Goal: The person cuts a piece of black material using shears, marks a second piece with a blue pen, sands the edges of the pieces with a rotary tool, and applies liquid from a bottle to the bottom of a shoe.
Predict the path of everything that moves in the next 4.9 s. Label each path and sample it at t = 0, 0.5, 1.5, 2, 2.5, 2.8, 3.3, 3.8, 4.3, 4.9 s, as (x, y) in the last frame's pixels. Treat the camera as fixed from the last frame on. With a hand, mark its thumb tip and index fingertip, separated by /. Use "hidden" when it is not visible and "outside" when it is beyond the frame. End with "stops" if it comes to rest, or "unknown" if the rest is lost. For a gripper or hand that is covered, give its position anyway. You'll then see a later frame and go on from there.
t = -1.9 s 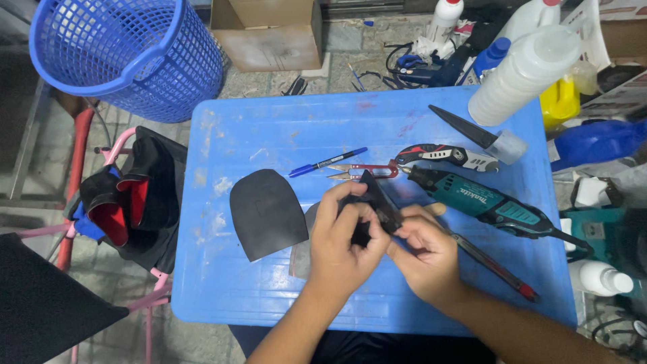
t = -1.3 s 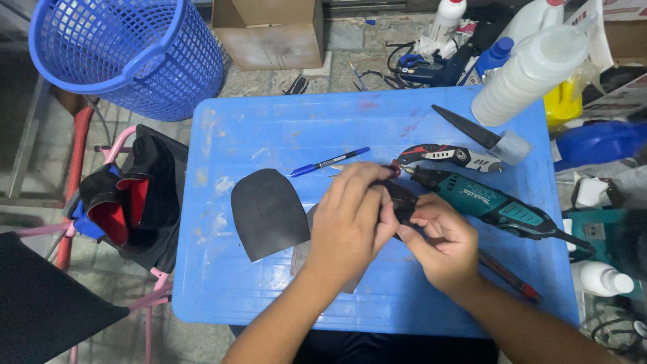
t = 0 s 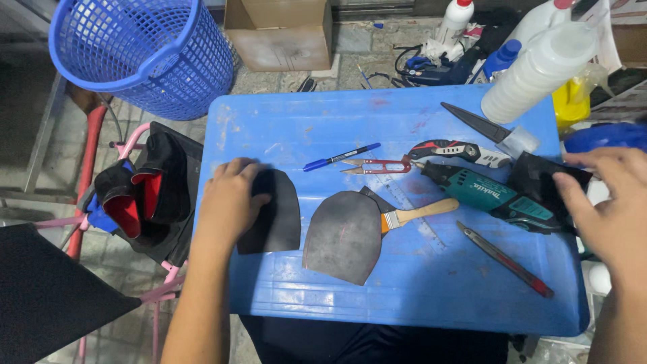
black square sheet: (546, 180) (538, 196) stops
blue pen: (342, 157) (394, 133) (445, 143) stops
red thread snips: (379, 166) (379, 166) (426, 170) (518, 187) (518, 187) (518, 187) (518, 187) (518, 187) (518, 187) (409, 187)
teal rotary tool: (490, 197) (486, 196) (591, 268) (538, 273) (608, 291) (611, 289) (603, 281) (559, 255) (551, 253) (562, 250)
wooden-handled paintbrush: (417, 213) (417, 213) (417, 213) (431, 213) (468, 235) (527, 196) (514, 192) (508, 182) stops
clear plastic ruler: (414, 214) (414, 214) (414, 214) (414, 214) (431, 198) (442, 188) (459, 170) (525, 211) stops
red and silver box cutter: (504, 260) (504, 260) (504, 260) (504, 260) (504, 260) (504, 260) (504, 260) (521, 219) (538, 221) (513, 239)
left hand: (266, 201)/(262, 166) (370, 151)/(369, 137) (394, 185)/(398, 162) (419, 234)/(424, 202) (450, 221)/(465, 217) (516, 199)/(540, 186) (502, 222)/(500, 214) (479, 209)/(479, 206) (512, 238)/(494, 223) (389, 192)/(391, 177)
right hand: (554, 179)/(567, 165) (491, 229)/(501, 185) (562, 273)/(560, 241) (523, 288)/(505, 235) (593, 295)/(568, 256) (637, 293)/(577, 262) (630, 285)/(570, 244) (554, 235)/(528, 206) (540, 235)/(522, 212) (573, 233)/(534, 213)

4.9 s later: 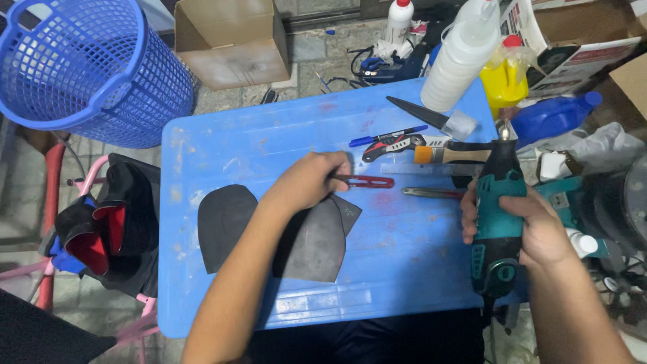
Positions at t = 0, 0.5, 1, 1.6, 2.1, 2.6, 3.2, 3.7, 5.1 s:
grey-black rubber half sole: (313, 243) (293, 250) (312, 263) (315, 267) (324, 271) (305, 271) stops
red thread snips: (362, 181) (411, 185) stops
teal rotary tool: (498, 217) (414, 206) (367, 185) (370, 184) (368, 186) (383, 191) (438, 224) (406, 217) (428, 227)
black shoe with red lining and tan sole: (126, 208) (126, 208) (126, 208) (126, 208) (126, 208) (126, 208) (120, 203) (83, 222) (409, 193)
left hand: (345, 189)/(345, 175) (313, 213)/(286, 188) (345, 262)/(307, 211) (330, 268)/(307, 236) (343, 251)/(313, 223) (303, 261)/(275, 236) (147, 223)/(122, 225) (48, 273)/(88, 246) (394, 250)/(355, 161)
right hand: (505, 200)/(474, 187) (406, 185)/(385, 187) (363, 165)/(331, 154) (375, 162)/(335, 154) (371, 164)/(334, 158) (362, 212)/(370, 161) (430, 251)/(424, 207) (384, 228)/(376, 179) (428, 196)/(444, 158)

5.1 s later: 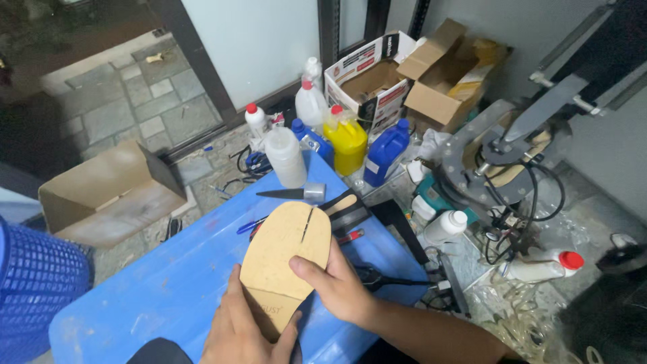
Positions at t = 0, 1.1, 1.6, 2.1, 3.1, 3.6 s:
black shoe with red lining and tan sole: (283, 268) (312, 243) (270, 258) (112, 355) (67, 336) (74, 333)
left hand: (299, 320)/(227, 265) (296, 274)/(261, 231) (268, 298)/(209, 247) outside outside outside
right hand: (295, 264)/(296, 227) outside unknown

